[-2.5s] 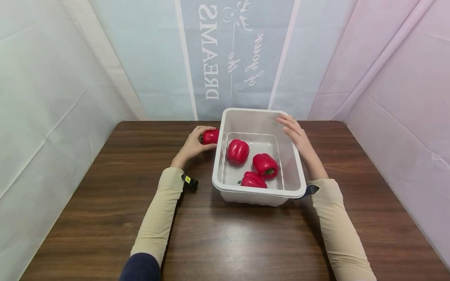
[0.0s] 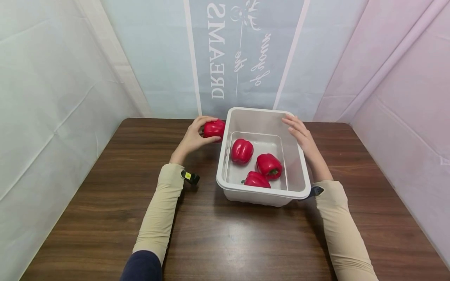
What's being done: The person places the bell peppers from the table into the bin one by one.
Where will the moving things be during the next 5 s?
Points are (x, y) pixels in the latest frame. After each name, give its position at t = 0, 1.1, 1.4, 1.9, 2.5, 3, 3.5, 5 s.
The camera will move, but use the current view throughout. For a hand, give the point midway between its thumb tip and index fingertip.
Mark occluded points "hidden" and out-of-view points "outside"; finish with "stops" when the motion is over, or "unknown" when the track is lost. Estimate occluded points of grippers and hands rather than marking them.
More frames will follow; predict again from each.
red bell pepper: (214, 130) (213, 128) (213, 128) (212, 126) (212, 124) (212, 123) stops
left hand: (220, 128) (219, 126) (218, 125) (216, 123) (216, 122) (217, 121) stops

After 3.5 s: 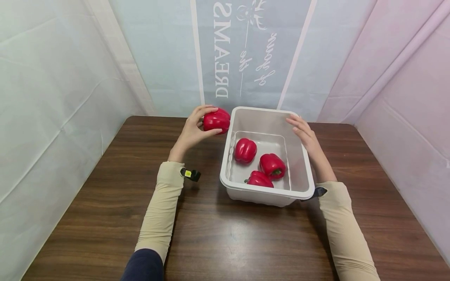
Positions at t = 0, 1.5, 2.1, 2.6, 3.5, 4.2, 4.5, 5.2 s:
red bell pepper: (217, 121) (218, 119) (220, 118) (222, 118) (227, 120) (228, 121) (230, 122) (233, 122)
left hand: (221, 119) (222, 117) (224, 117) (226, 118) (231, 120) (233, 122) (234, 122) (238, 123)

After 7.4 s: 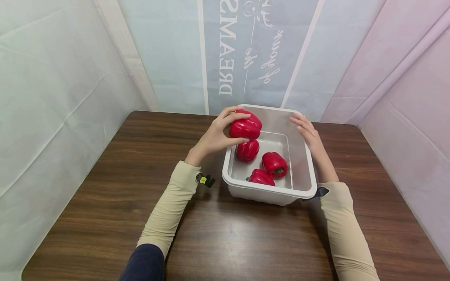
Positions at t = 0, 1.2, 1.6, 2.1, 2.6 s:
red bell pepper: (245, 126) (249, 131) (252, 133) (248, 163) (248, 163)
left hand: (251, 128) (256, 132) (258, 134) (256, 130) (255, 129)

